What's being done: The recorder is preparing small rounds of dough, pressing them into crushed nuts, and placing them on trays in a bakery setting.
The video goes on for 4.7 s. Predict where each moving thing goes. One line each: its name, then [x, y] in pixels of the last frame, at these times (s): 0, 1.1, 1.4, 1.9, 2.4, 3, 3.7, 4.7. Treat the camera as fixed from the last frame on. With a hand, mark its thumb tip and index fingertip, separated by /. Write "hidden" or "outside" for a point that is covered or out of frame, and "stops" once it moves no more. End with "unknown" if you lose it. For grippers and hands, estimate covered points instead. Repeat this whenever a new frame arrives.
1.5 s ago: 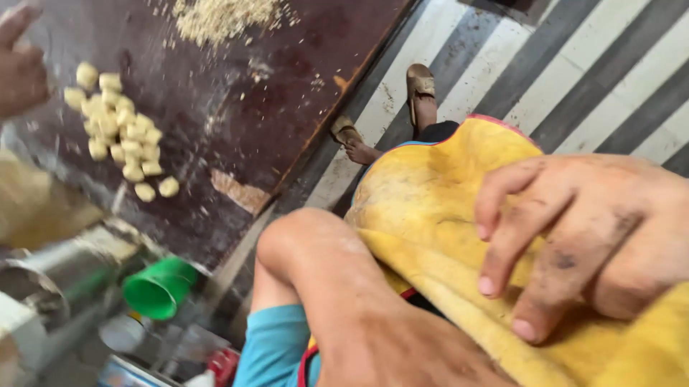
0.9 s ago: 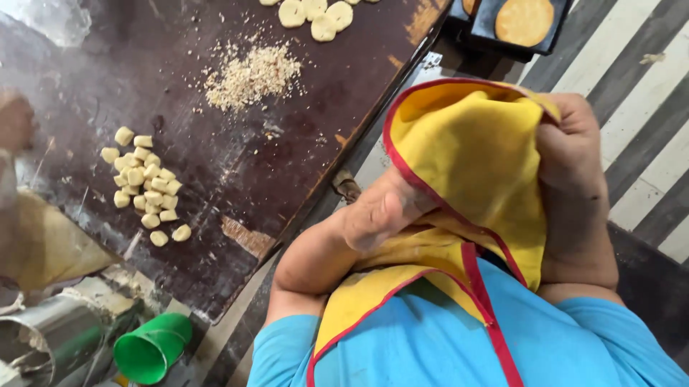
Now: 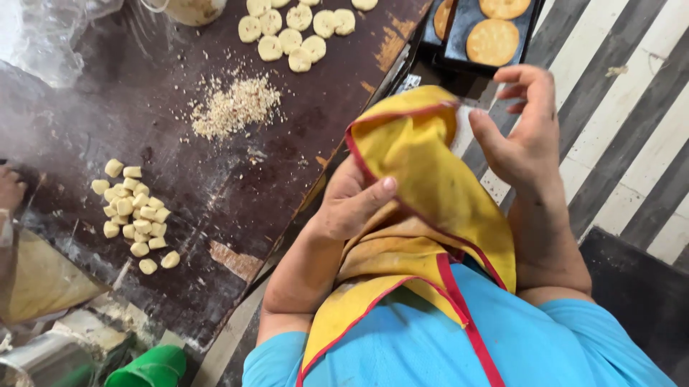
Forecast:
dough piece: [170, 259] [170, 259] [170, 259] [172, 258] [182, 251] [231, 151] [241, 152] hidden
dough piece: hidden hidden hidden hidden [165, 200] [298, 101] [297, 108] hidden
left hand: [391, 183]/[403, 135] [226, 237]/[222, 233] [207, 240]/[205, 240] [159, 255]/[145, 277] [166, 246]/[152, 256] [215, 150]/[201, 145] [232, 145]/[219, 139] [229, 150]/[188, 151]
right hand: [469, 113]/[499, 82] [336, 134]/[338, 131] [280, 175]/[276, 173] [197, 207]/[186, 205] [140, 209]/[135, 198] [273, 109]/[272, 92] [275, 107]/[272, 95] [269, 108]/[264, 73]

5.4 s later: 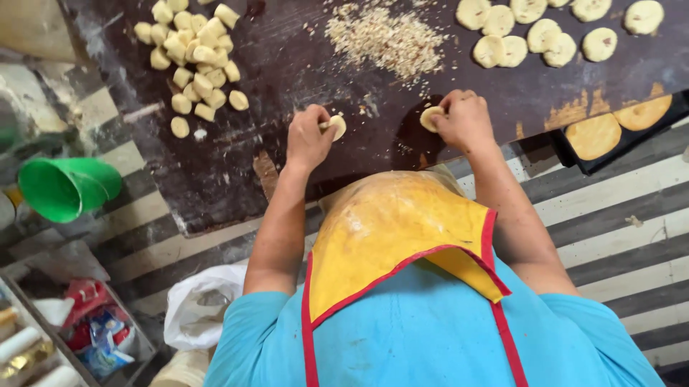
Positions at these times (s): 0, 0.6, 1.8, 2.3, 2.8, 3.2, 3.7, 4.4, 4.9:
dough piece: [336, 127] [426, 46] [528, 84] stops
dough piece: [432, 118] [599, 72] [619, 68] stops
dough piece: hidden hidden [186, 124] [188, 128] [256, 138] [327, 46] [327, 121] [327, 120] [313, 125]
dough piece: hidden hidden [221, 111] [228, 123] [403, 110] [408, 78] [428, 121] [419, 112] [354, 118]
left hand: [334, 128]/[324, 117] [444, 53]/[445, 18] [270, 151]/[266, 143] [205, 123]/[176, 114] [268, 140]/[253, 126] [331, 50]/[327, 31] [333, 127]/[327, 109] [333, 126]/[329, 108] [319, 132]/[311, 114]
right hand: [436, 114]/[447, 105] [635, 76]/[643, 57] [336, 142]/[328, 134] [226, 119]/[218, 109] [395, 113]/[403, 103] [401, 78]/[407, 71] [422, 126]/[428, 112] [414, 116]/[416, 103] [354, 127]/[350, 112]

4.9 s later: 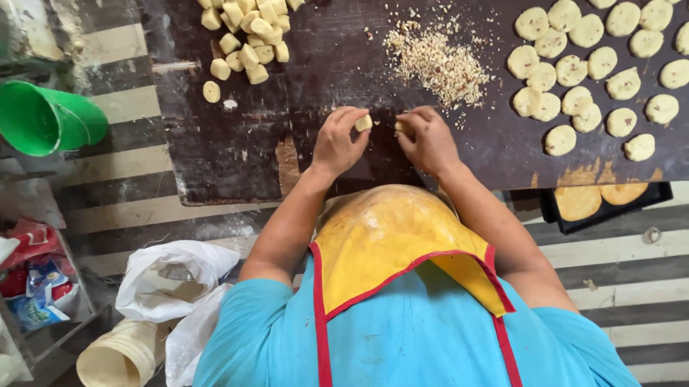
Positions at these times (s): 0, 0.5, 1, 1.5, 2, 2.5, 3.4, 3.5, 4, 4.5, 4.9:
dough piece: [363, 123] [367, 135] [368, 137] [370, 139] [365, 138] [490, 110] [525, 135] stops
dough piece: [402, 127] [468, 153] [464, 151] [460, 150] [460, 151] [602, 170] [589, 152] stops
left hand: [366, 130]/[365, 112] [370, 142]/[373, 122] [389, 101]/[364, 63] [391, 99]/[368, 64] [371, 140]/[363, 127] [523, 121]/[527, 108] [416, 154]/[417, 142] [391, 148]/[391, 137] [220, 99]/[187, 85] [211, 85]/[196, 75] [221, 95]/[198, 75]
right hand: [400, 135]/[400, 120] [463, 156]/[474, 138] [466, 110]/[506, 88] [470, 112]/[504, 91] [477, 156]/[486, 146] [634, 183]/[650, 166] [449, 187]/[449, 183] [444, 171]/[448, 173] [447, 151]/[452, 154] [250, 104]/[261, 71] [245, 70]/[251, 43]

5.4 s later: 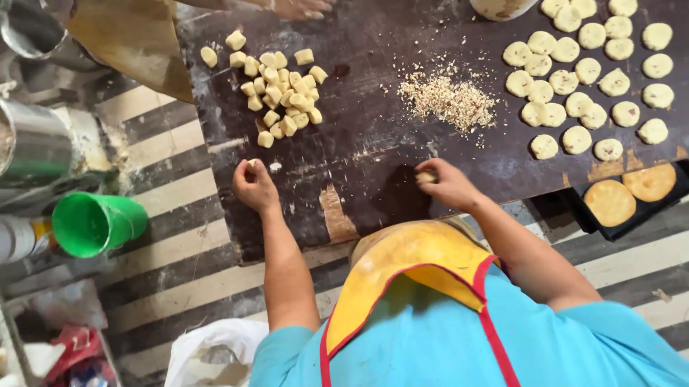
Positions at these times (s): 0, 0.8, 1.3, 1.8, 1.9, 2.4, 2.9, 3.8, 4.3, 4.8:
dough piece: [252, 166] [417, 122] [406, 146] [396, 168] [394, 172] [396, 173] [413, 172] outside hidden hidden
dough piece: [425, 177] [484, 144] [478, 153] [473, 161] [472, 163] [479, 170] [527, 163] hidden hidden hidden
left hand: [260, 158]/[247, 159] [428, 126]/[423, 109] [417, 140]/[398, 119] [414, 135]/[388, 107] [409, 136]/[388, 113] [402, 169]/[397, 161] [419, 166]/[414, 157] outside [613, 141]/[613, 137] [354, 161]/[350, 154]
right hand: [422, 184]/[419, 169] [470, 147]/[485, 142] [468, 140]/[489, 124] [458, 136]/[490, 107] [467, 137]/[492, 111] [482, 170]/[490, 159] [532, 164]/[527, 154] [600, 160]/[601, 161] [590, 153]/[595, 160] [564, 140]/[561, 149]

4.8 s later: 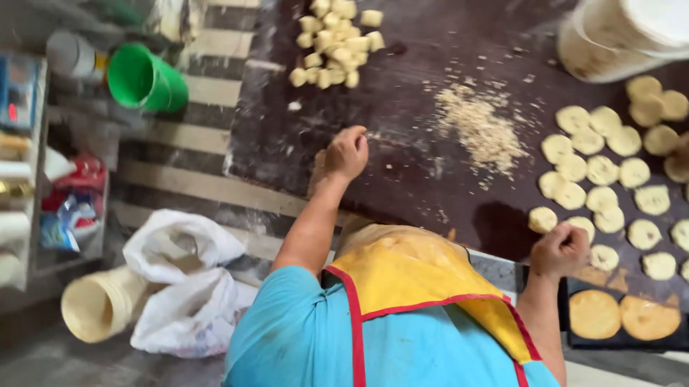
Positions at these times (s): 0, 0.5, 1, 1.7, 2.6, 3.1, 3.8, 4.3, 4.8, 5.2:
dough piece: hidden [314, 69] [322, 134] [443, 120] [384, 162] [388, 167] [395, 174] outside hidden hidden
dough piece: hidden [341, 75] [375, 142] [484, 170] [471, 208] [471, 209] [471, 211] outside hidden hidden
left hand: [362, 135]/[363, 128] [320, 80]/[314, 57] [327, 139]/[326, 124] [445, 126]/[451, 111] [397, 162]/[392, 139] [412, 144]/[402, 106] [398, 172]/[403, 156] outside [522, 211]/[529, 208] [370, 157]/[371, 149]
right hand: [566, 223]/[559, 229] [338, 86]/[353, 64] [368, 148]/[374, 136] [478, 170]/[492, 164] [460, 208]/[478, 199] [471, 171]/[511, 159] [474, 212]/[480, 211] outside [517, 249]/[516, 242] [451, 198]/[444, 190]

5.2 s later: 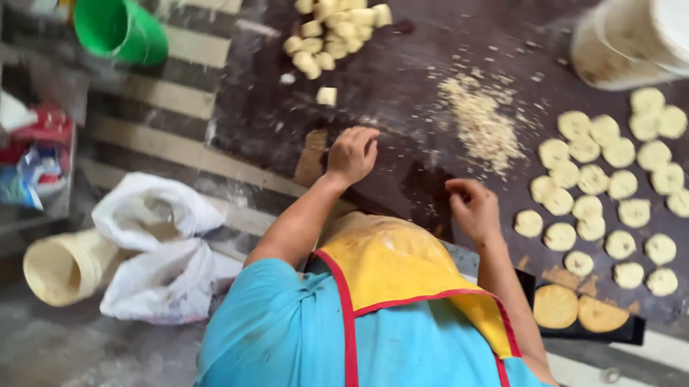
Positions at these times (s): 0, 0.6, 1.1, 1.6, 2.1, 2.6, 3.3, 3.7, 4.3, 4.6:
dough piece: hidden [294, 71] [320, 113] [434, 105] [399, 142] [399, 143] [400, 144] [421, 167] outside [674, 201]
dough piece: [326, 96] [389, 144] [436, 180] [484, 152] [453, 198] [455, 198] [456, 197] [464, 211] outside outside
left hand: [373, 141]/[375, 133] [294, 78]/[284, 49] [320, 116]/[322, 98] [437, 109]/[442, 90] [401, 147]/[410, 129] [428, 131]/[424, 89] [400, 148]/[406, 131] [425, 169]/[432, 158] [646, 213]/outside [510, 205]/[520, 200]
right hand: [453, 194]/[447, 184] [311, 110]/[305, 89] [429, 174]/[442, 169] [477, 152]/[491, 145] [446, 203]/[457, 189] [453, 164]/[491, 150] [465, 195]/[477, 186] [467, 218]/[474, 212] outside [536, 258]/[538, 251]

